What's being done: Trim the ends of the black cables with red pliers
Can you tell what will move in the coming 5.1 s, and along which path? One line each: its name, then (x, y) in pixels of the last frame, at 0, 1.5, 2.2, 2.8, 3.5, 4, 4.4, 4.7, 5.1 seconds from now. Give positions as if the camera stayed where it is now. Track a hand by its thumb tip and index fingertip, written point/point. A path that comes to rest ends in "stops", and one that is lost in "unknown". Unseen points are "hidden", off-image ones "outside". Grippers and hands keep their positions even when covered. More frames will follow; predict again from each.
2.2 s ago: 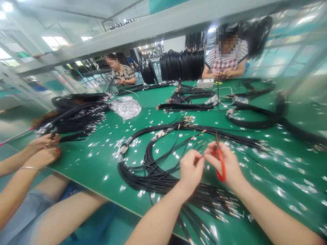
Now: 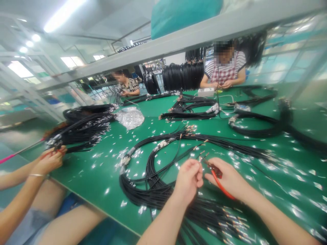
red-handled scissors: (217, 181) (224, 172) (226, 173) (219, 174) (211, 181) (216, 178) (219, 186) (221, 187) (222, 188)
single black cable: (201, 162) (207, 168) (208, 168) (204, 164) (199, 161) (198, 164) (197, 163) (198, 164) (199, 165)
left hand: (201, 163)/(199, 167) (207, 169)/(204, 171) (209, 169)/(208, 174) (206, 169)/(205, 171) (198, 164)/(199, 166) (198, 163)/(197, 168) (196, 161)/(196, 166) (196, 161)/(196, 167) (199, 165)/(199, 168)
right hand: (208, 175)/(208, 171) (207, 164)/(209, 158) (209, 167)/(213, 164) (203, 169)/(206, 165) (195, 174)/(202, 170) (199, 170)/(205, 169) (203, 179)/(211, 191) (204, 177)/(208, 189) (204, 177)/(209, 188)

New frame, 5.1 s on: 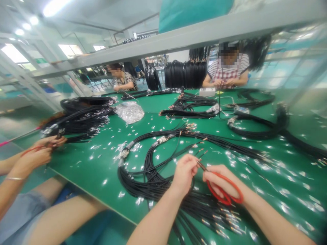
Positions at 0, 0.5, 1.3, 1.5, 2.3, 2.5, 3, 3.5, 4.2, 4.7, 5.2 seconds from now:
red-handled scissors: (219, 182) (247, 187) (262, 191) (256, 185) (220, 170) (228, 171) (216, 163) (218, 162) (216, 172) (215, 176) (215, 176)
single black cable: (198, 161) (177, 139) hidden hidden hidden hidden hidden hidden hidden hidden hidden
single black cable: hidden hidden hidden (223, 174) (211, 167) (213, 169) (204, 162) (206, 163) (199, 155) (202, 158) (203, 159)
left hand: (198, 161)/(197, 164) (176, 141)/(176, 143) (230, 210)/(231, 206) (223, 185)/(225, 188) (216, 171)/(212, 174) (216, 175)/(212, 177) (207, 164)/(202, 167) (208, 164)/(207, 167) (199, 156)/(197, 161) (202, 160)/(200, 161) (203, 161)/(201, 162)
right hand: (202, 172)/(207, 183) (229, 181)/(231, 176) (252, 184)/(243, 172) (247, 177)/(240, 165) (212, 164)/(208, 154) (214, 166)/(212, 158) (206, 160)/(208, 150) (206, 159)/(209, 152) (206, 172)/(204, 160) (206, 173)/(202, 164) (205, 172)/(201, 164)

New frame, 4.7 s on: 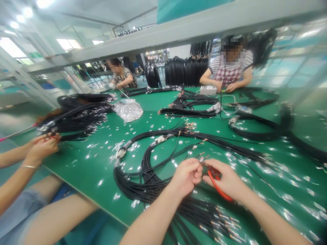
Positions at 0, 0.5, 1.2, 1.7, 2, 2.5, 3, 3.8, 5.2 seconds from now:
red-handled scissors: (215, 181) (215, 180) (221, 171) (224, 173) (224, 172) (222, 178) (213, 180) (215, 178) hidden
single black cable: (201, 161) (202, 162) (205, 165) (208, 169) (212, 173) (208, 170) (201, 163) (201, 162) (169, 139)
left hand: (201, 163)/(199, 165) (202, 164)/(200, 165) (207, 168)/(203, 169) (209, 171)/(207, 176) (214, 175)/(210, 178) (210, 172)/(206, 175) (202, 165)/(200, 165) (201, 162)/(202, 166) (173, 139)/(173, 141)
right hand: (205, 177)/(201, 167) (204, 177)/(200, 167) (206, 163)/(207, 157) (207, 165)/(211, 163) (210, 166)/(212, 163) (210, 165)/(211, 163) (198, 170)/(202, 164) (199, 169)/(204, 165) unknown

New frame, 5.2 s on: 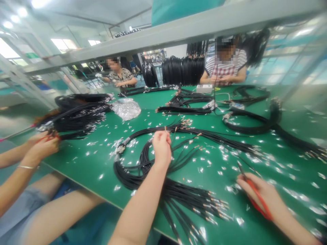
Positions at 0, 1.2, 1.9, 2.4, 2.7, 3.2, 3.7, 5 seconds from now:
red-handled scissors: hidden (249, 185) (254, 181) (215, 149) (206, 148) (206, 152) (203, 154) (208, 161)
single black cable: hidden (180, 154) (183, 161) (200, 156) (197, 157) (198, 157) (197, 155) (189, 148)
left hand: (169, 132)/(168, 134) (166, 138)/(161, 134) (209, 150)/(208, 152) (203, 154)/(198, 154) (199, 154)/(194, 155) (199, 155)/(197, 158) (195, 152)/(194, 156) (189, 147)/(187, 151)

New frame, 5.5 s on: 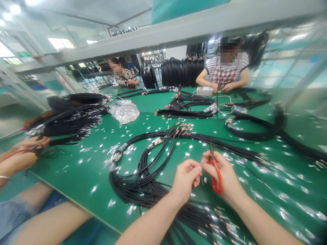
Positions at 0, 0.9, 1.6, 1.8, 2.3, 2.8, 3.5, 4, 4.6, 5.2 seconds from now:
red-handled scissors: (216, 171) (219, 176) (215, 174) (218, 171) (209, 179) (208, 178) (207, 177) (213, 183) (218, 183) (224, 181)
single black cable: (201, 167) (210, 177) (207, 175) (198, 168) (196, 165) (195, 165) (195, 165) (190, 161) (193, 163) (192, 161)
left hand: (202, 166)/(200, 169) (210, 176)/(207, 182) (207, 175)/(205, 179) (199, 166)/(199, 169) (197, 165)/(196, 159) (193, 161)/(194, 164) (195, 163)/(196, 166) (192, 159)/(188, 162) (194, 160)/(191, 163) (192, 163)/(189, 164)
right hand: (202, 163)/(204, 156) (205, 168)/(208, 164) (205, 166)/(207, 161) (204, 162)/(208, 159) (194, 173)/(199, 165) (194, 172)/(199, 164) (193, 168)/(201, 162) (198, 175)/(200, 185) (203, 176)/(203, 184) (208, 174)/(211, 181)

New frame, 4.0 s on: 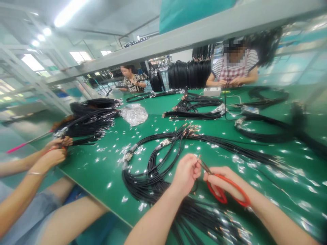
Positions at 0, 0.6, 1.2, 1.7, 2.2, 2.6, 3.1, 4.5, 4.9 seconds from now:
red-handled scissors: (222, 184) (227, 185) (234, 183) (263, 202) (256, 197) (254, 197) (255, 196) (279, 196) (279, 196)
single black cable: (198, 162) (201, 164) (200, 161) (176, 137) hidden hidden hidden hidden hidden
bundle of black cables: (156, 189) (156, 189) (156, 189) (156, 189) (156, 189) (156, 189) (159, 193) (161, 195) (154, 190)
left hand: (200, 159)/(196, 162) (202, 161)/(199, 164) (200, 164)/(197, 165) (179, 138)/(177, 134) (229, 215)/(226, 214) outside/(193, 222) (181, 225)/(182, 191) (157, 193)/(160, 192) (139, 192)/(148, 188)
right hand: (207, 176)/(209, 185) (211, 177)/(212, 185) (216, 175)/(219, 183) (253, 198)/(241, 182) (247, 198)/(239, 178) (244, 194)/(238, 176) (244, 192)/(240, 177) (264, 190)/(260, 176) (267, 189)/(260, 175)

